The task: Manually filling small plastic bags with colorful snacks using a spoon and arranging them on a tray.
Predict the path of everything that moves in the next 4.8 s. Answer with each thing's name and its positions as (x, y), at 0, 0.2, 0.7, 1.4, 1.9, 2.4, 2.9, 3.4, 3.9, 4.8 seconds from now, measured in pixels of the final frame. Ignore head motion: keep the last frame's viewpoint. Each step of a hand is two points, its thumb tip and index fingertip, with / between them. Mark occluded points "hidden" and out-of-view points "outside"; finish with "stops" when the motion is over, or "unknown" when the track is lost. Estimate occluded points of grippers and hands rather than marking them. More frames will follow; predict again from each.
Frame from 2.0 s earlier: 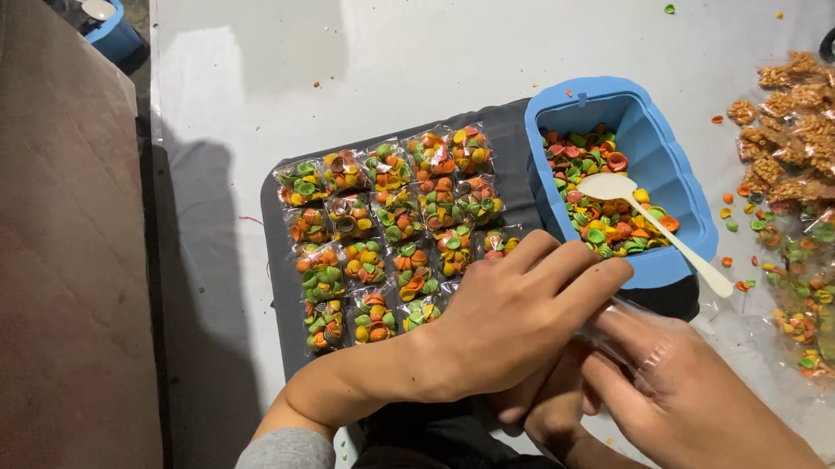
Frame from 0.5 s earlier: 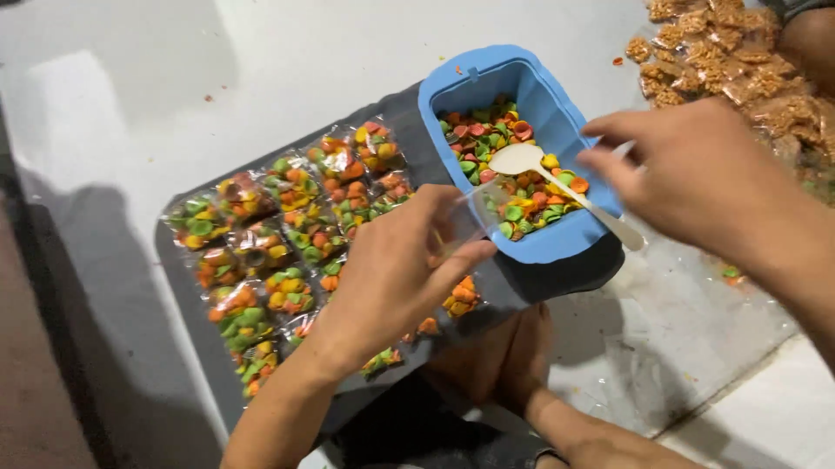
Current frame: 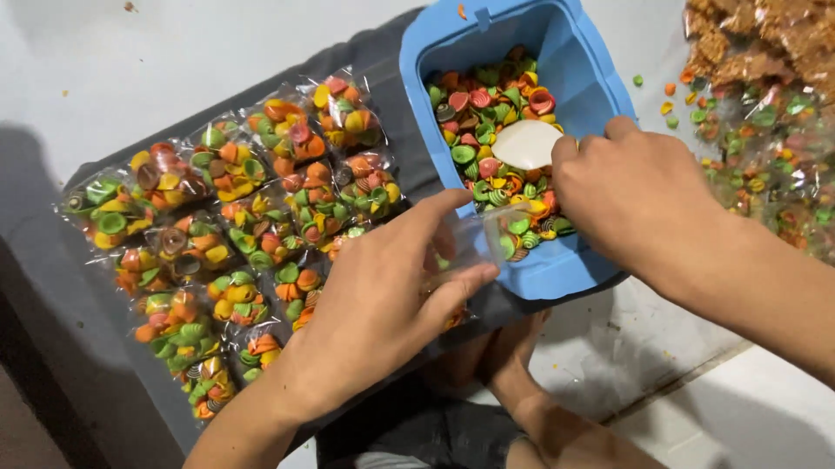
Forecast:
white plastic spoon: (538, 145) (531, 125) (499, 95) (522, 153) (560, 196) (633, 208) (635, 182) (566, 184) (558, 206) (585, 234)
small clear plastic bag: (470, 244) (469, 250) (489, 263) (467, 262) (470, 256) (505, 297) (511, 300) (478, 247) (485, 254) (513, 302)
left hand: (486, 277)/(464, 195) (484, 281)/(463, 203) (507, 293)/(493, 220) (503, 296)/(485, 237) (506, 303)/(489, 241) (544, 368)/(540, 273) (542, 375)/(553, 311) (511, 298)/(507, 254) (520, 309)/(518, 253) (538, 351)/(547, 296)
right hand: (584, 176)/(594, 164) (593, 128)/(606, 118) (536, 92)/(562, 98) (552, 131)/(595, 143) (595, 183)/(617, 180) (704, 175)/(742, 186) (714, 141)/(766, 204) (600, 169)/(632, 178) (591, 199)/(614, 198) (656, 213)/(669, 230)

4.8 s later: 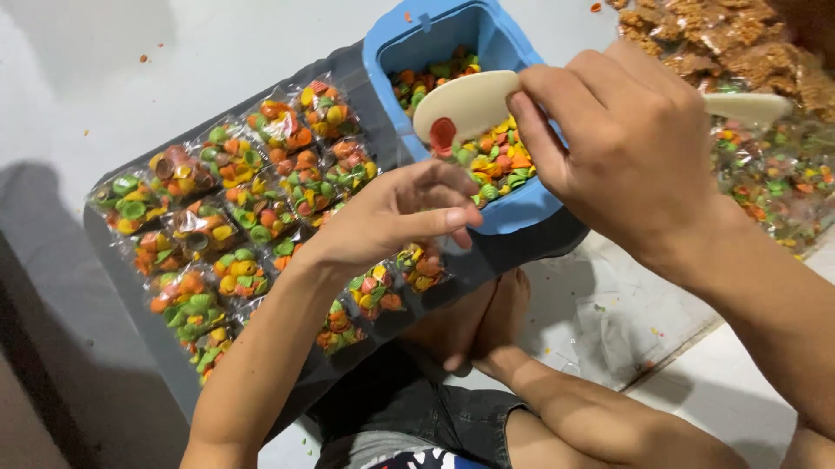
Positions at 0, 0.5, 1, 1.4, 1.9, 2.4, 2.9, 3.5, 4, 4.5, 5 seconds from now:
white plastic spoon: (476, 104) (509, 87) (486, 149) (494, 167) (495, 140) (506, 132) (533, 110) (549, 91) (546, 96) (514, 113) (508, 82)
small clear plastic bag: (441, 189) (430, 182) (423, 169) (421, 165) (425, 168) (427, 169) (443, 181) (447, 177) (447, 176) (451, 188) (429, 168)
left hand: (460, 219)/(473, 189) (460, 204)/(472, 191) (451, 198)/(458, 167) (448, 201)/(447, 161) (451, 204)/(446, 163) (448, 202)/(448, 162) (470, 210)/(468, 174) (477, 205)/(474, 172) (477, 204)/(474, 171) (484, 226)/(480, 174) (463, 198)/(457, 175)
right hand: (526, 83)/(535, 91) (550, 101)/(547, 83) (521, 160)/(532, 158) (502, 158)/(527, 157) (513, 129)/(539, 133) (519, 115)/(546, 127) (548, 89)/(592, 100) (567, 72)/(606, 84) (574, 83)/(607, 93) (542, 95)/(586, 115) (555, 85)/(563, 83)

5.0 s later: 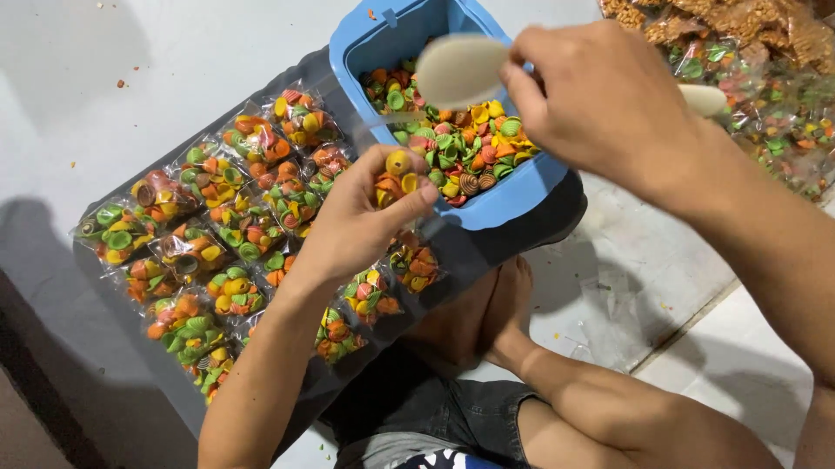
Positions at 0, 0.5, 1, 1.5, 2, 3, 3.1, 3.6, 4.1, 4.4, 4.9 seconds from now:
white plastic spoon: (470, 70) (464, 138) (506, 63) (448, 104) (431, 109) (470, 55) (469, 56) (455, 94) (475, 13) (459, 93) (446, 132)
small clear plastic bag: (397, 167) (396, 164) (410, 169) (421, 179) (419, 180) (429, 151) (430, 151) (444, 167) (398, 138) (390, 134) (382, 128)
left hand: (434, 194)/(427, 171) (432, 191)/(422, 160) (437, 191)/(434, 167) (446, 208)/(450, 157) (447, 223)/(455, 172) (451, 210)/(448, 172) (450, 211)/(450, 178) (451, 217)/(455, 178) (426, 175)/(426, 144) (415, 168)/(412, 131) (403, 158)/(401, 129)
right hand: (516, 70)/(525, 67) (502, 135)/(520, 139) (550, 80)/(564, 77) (495, 103)/(526, 110) (435, 149)/(451, 141) (464, 84)/(481, 114) (465, 86)/(484, 116) (462, 117)/(471, 130) (505, 52)/(496, 52) (486, 92)/(502, 86) (474, 132)/(492, 142)

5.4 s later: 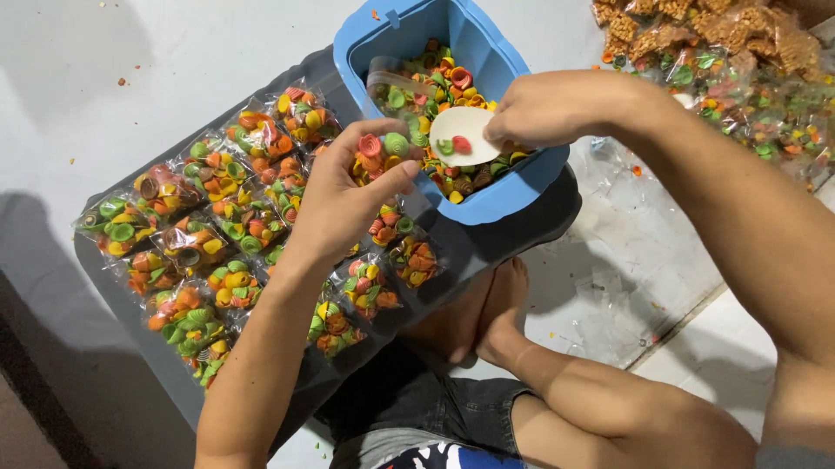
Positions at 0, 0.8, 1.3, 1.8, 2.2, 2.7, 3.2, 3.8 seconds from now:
white plastic spoon: (472, 134) (453, 17) (457, 148) (493, 123) (486, 88) (442, 70) (455, 79) (461, 108)
small clear plastic bag: (389, 137) (401, 139) (392, 135) (396, 136) (412, 161) (413, 154) (373, 132) (389, 134)
left hand: (412, 172)/(407, 130) (432, 180)/(428, 129) (420, 171)/(410, 123) (422, 176)/(410, 124) (440, 197)/(428, 126) (434, 187)/(431, 131) (373, 130)/(387, 90) (384, 123)/(404, 106)
right hand: (500, 138)/(530, 154) (499, 12)/(498, 12) (493, 149)/(521, 155) (518, 120)/(542, 119) (516, 83)/(546, 89) (470, 64)/(510, 66) (500, 93)/(491, 80) (492, 112)/(489, 110)

